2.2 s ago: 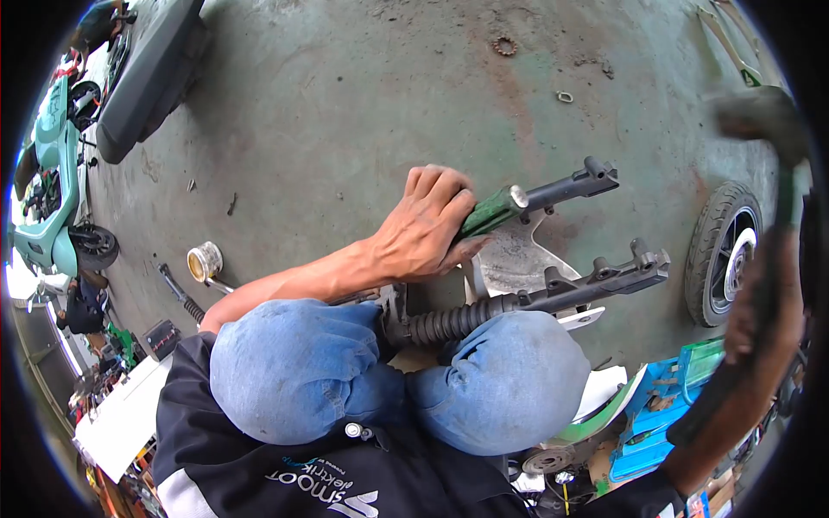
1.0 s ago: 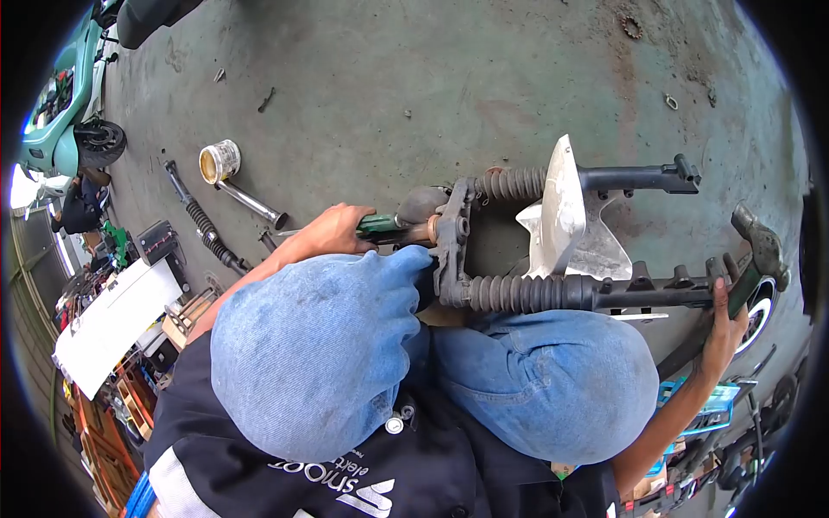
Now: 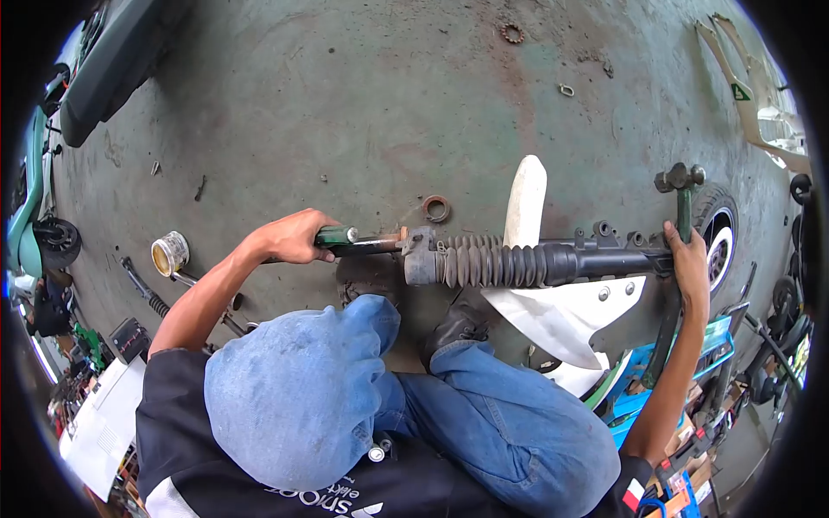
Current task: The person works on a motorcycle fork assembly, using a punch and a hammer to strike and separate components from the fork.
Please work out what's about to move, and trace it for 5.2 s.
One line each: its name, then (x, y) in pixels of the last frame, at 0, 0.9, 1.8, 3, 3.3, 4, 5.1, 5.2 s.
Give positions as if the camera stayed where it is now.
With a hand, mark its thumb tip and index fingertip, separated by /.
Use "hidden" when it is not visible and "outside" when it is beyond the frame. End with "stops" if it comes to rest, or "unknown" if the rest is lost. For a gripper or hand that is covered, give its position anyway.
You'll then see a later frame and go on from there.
green-handled screwdriver (punch): (332, 237) (490, 302) outside (617, 195) (617, 200) (601, 229) (605, 177) (605, 173)
ball-peen hammer: (683, 233) (682, 291) (672, 290) (671, 293) (669, 296) (664, 282) stops
motorcycle fork assembly with white fender: (512, 263) (511, 273) (506, 262) (523, 283) (528, 284) (545, 288) (521, 285) (520, 284)
left hand: (331, 261)/(335, 246) (474, 311)/(483, 285) (506, 51)/(428, 64) (633, 216)/(602, 191) (630, 221)/(600, 200) (591, 234)/(589, 212) (604, 197)/(589, 180) (603, 189)/(589, 173)
right hand: (669, 222)/(670, 241) (669, 274)/(670, 274) (660, 285)/(661, 282) (658, 286)/(662, 284) (657, 288)/(660, 284) (686, 271)/(659, 290) (672, 266)/(650, 280) (673, 267)/(650, 280)

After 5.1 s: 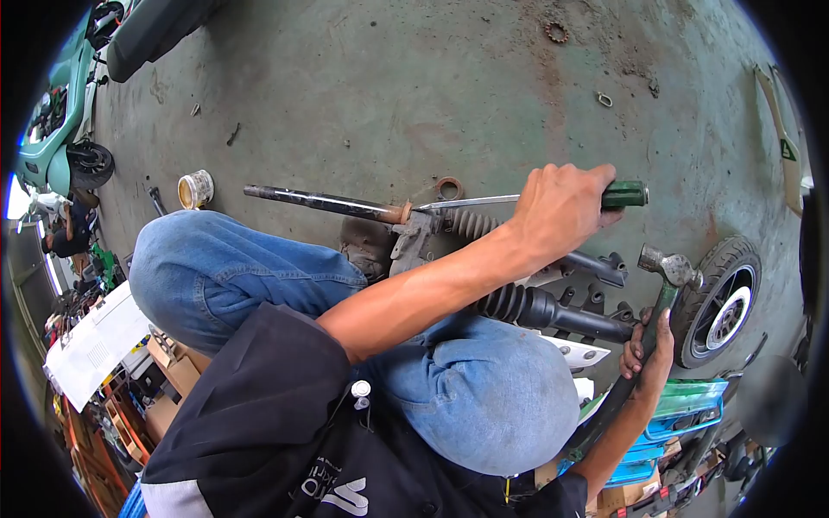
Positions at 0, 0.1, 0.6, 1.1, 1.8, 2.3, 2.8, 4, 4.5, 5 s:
green-handled screwdriver (punch): (617, 194) (617, 190) (622, 204) (618, 225) (617, 232) (611, 238) (613, 236) (610, 229) (606, 232) (613, 237)
ball-peen hammer: (654, 324) (655, 323) (655, 322) (654, 327) (761, 409) (744, 346) (645, 315) (766, 412) (716, 329) (657, 300)
motorcycle fork assembly with white fender: (512, 287) (510, 287) (514, 293) (527, 295) (480, 253) stops
left hand: (611, 216)/(598, 194) (612, 207)/(599, 186) (613, 219)/(599, 196) (606, 235)/(596, 216) (599, 240)/(591, 223) (587, 228)/(584, 211) (583, 237)/(583, 222) (577, 226)/(579, 208) (576, 222)/(582, 212) (579, 236)/(579, 226)
right hand: (673, 311)/(646, 319) (673, 312)/(646, 319) (671, 309)/(646, 317) (672, 309)/(645, 319) (789, 363)/(770, 355) (765, 320)/(733, 337) (672, 295)/(637, 321) (782, 346)/(761, 336) (745, 298)/(712, 317) (680, 275)/(649, 303)

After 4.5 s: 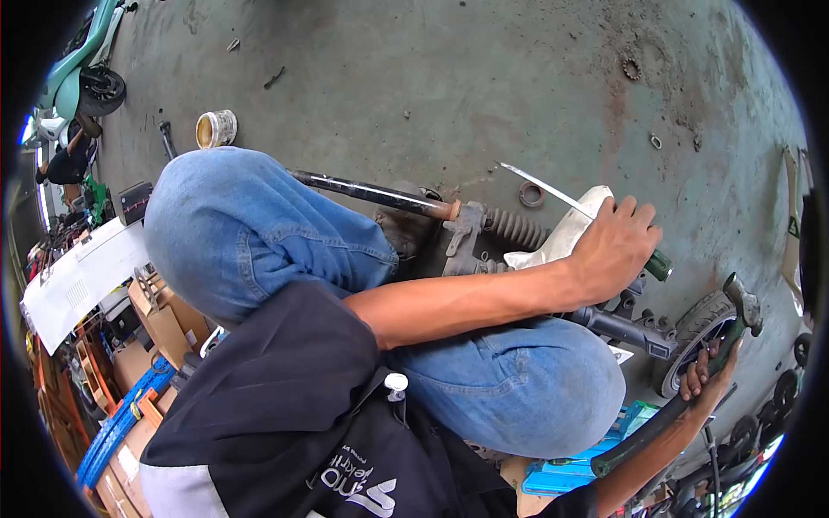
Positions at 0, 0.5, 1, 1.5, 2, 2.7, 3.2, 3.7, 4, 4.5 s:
green-handled screwdriver (punch): (655, 264) (657, 269) (667, 264) (666, 261) (669, 245) (650, 271) (651, 284) (658, 265) (663, 259) (656, 206)
ball-peen hammer: (715, 363) (673, 329) (670, 337) (671, 332) (670, 335) (718, 369) (743, 419) (672, 347) (670, 341) (667, 350)
left hand: (633, 249)/(639, 242) (630, 262)/(632, 253) (654, 268)/(653, 235) (653, 283)/(652, 246) (665, 268)/(652, 243) (633, 280)/(639, 259) (631, 282)/(647, 260) (630, 265)/(649, 243) (633, 262)/(650, 241) (638, 223)/(640, 205)
right hand: (742, 342)/(713, 352) (696, 312)/(666, 330) (695, 311)/(666, 329) (696, 311)/(665, 328) (696, 312)/(666, 330) (742, 353)/(706, 366) (770, 400)/(751, 398) (703, 328)/(673, 346) (696, 320)/(665, 344) (696, 324)/(665, 347)

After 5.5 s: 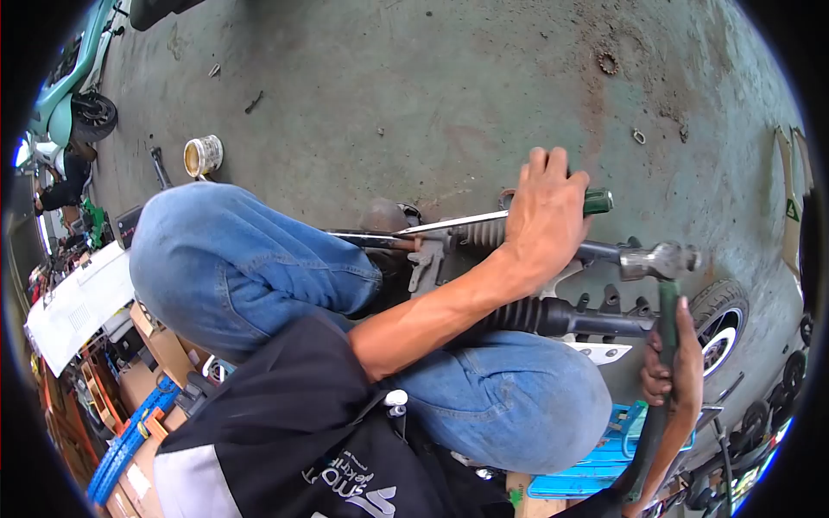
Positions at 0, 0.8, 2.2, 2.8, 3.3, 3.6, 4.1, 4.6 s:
ball-peen hammer: (667, 337) (671, 341) hidden (649, 307) stops
left hand: (588, 224)/(591, 199) (588, 207)/(572, 172) unknown
right hand: (725, 312)/(701, 342) (681, 333)/(669, 337) unknown

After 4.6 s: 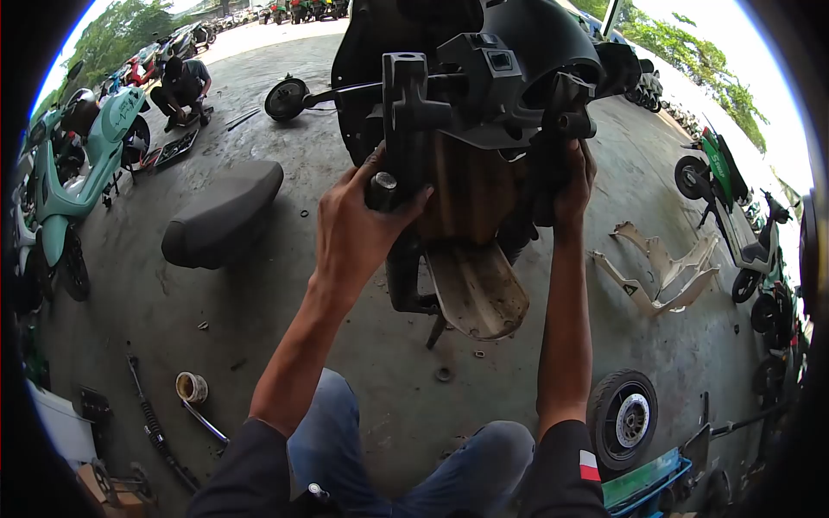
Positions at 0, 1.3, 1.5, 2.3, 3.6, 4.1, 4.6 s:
green-handled screwdriver (punch): (381, 194) (392, 196) (388, 216) (523, 384) (588, 339) (598, 326) (605, 311)
ball-peen hammer: (546, 437) (546, 437) (546, 437) (563, 420) (592, 406) (593, 408) (598, 397)
left hand: (423, 192)/(391, 155) (446, 195)/(399, 161) (429, 199)/(390, 178) (542, 368)/(522, 365) (583, 337)/(588, 323) (589, 328)/(593, 312) (593, 318)/(596, 298)
right hand: (576, 143)/(553, 125) (545, 405)/(565, 403) (532, 450)/(552, 453) (559, 416)/(560, 420) (582, 402)/(584, 400) (585, 402)/(586, 403) (595, 389)/(591, 387)

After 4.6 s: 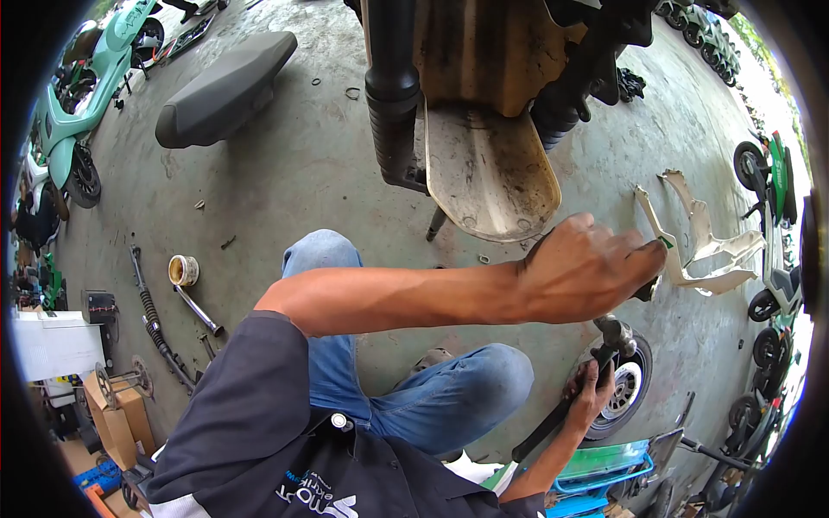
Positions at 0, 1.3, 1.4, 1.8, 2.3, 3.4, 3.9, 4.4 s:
green-handled screwdriver (punch): (648, 278) (611, 206) (613, 201) (618, 182) (612, 186) (618, 184) (636, 207) (632, 221)
ball-peen hammer: (596, 369) (675, 342) (680, 339) (730, 327) (770, 328) (762, 349) (656, 381) (649, 374)
left hand: (628, 279)/(642, 253) (598, 246)/(634, 196) (599, 238)/(628, 200) (605, 230)/(586, 211) (582, 229)/(582, 204) (617, 215)/(592, 202) (631, 233)/(626, 220) (615, 249)/(618, 237)
right hand: (596, 360)/(593, 354) (688, 350)/(661, 320) (696, 345)/(666, 312) (747, 332)/(713, 303) (782, 325)/(745, 306) (777, 349)/(742, 349) (673, 369)/(645, 379) (666, 364)/(639, 374)

